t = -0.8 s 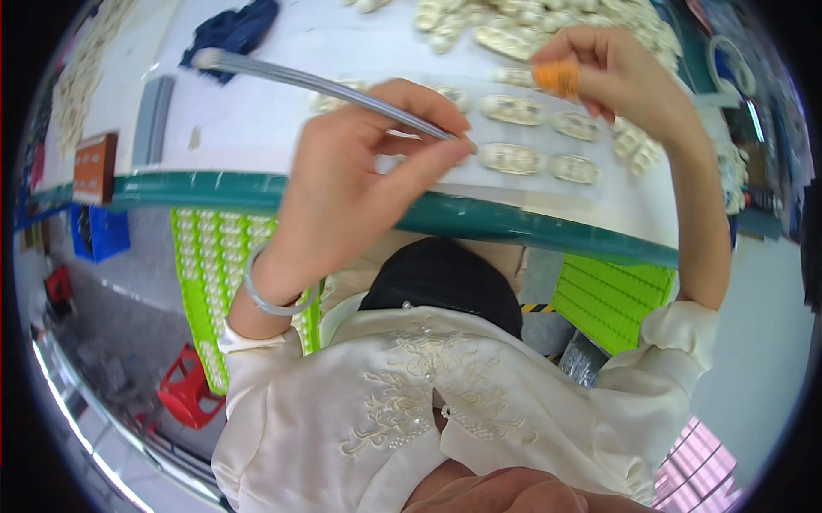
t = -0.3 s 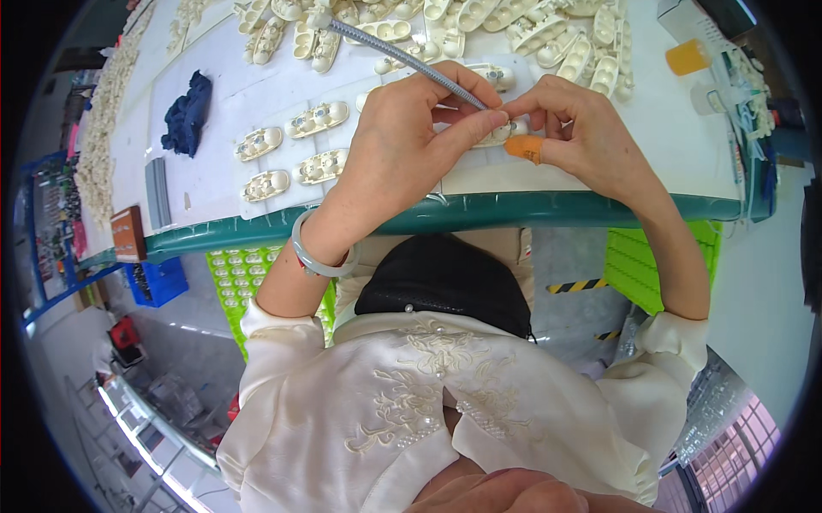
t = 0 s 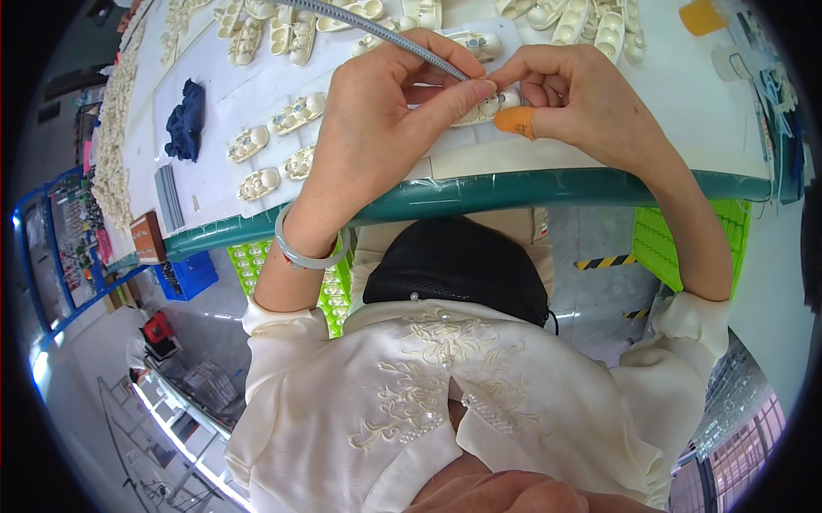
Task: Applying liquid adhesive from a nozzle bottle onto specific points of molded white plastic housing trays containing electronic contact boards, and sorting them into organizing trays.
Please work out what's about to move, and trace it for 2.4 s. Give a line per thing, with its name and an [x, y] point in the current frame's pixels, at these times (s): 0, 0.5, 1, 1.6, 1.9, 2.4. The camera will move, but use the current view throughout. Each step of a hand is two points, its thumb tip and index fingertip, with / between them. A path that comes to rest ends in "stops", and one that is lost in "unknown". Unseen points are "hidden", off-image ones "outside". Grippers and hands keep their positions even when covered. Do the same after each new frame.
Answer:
gray ribbed stick tool: [383, 33] [413, 35] [386, 47] [428, 47] [434, 50] [451, 50]
left hand: [481, 94]/[470, 74] [477, 99]/[471, 90] [438, 95]/[433, 67] [464, 82]/[446, 66] [478, 100]/[452, 73] [435, 104]/[427, 83]
right hand: [514, 126]/[504, 95] [515, 96]/[499, 90] [503, 96]/[504, 96] [500, 91]/[507, 90] [498, 90]/[506, 85] [476, 90]/[470, 98]

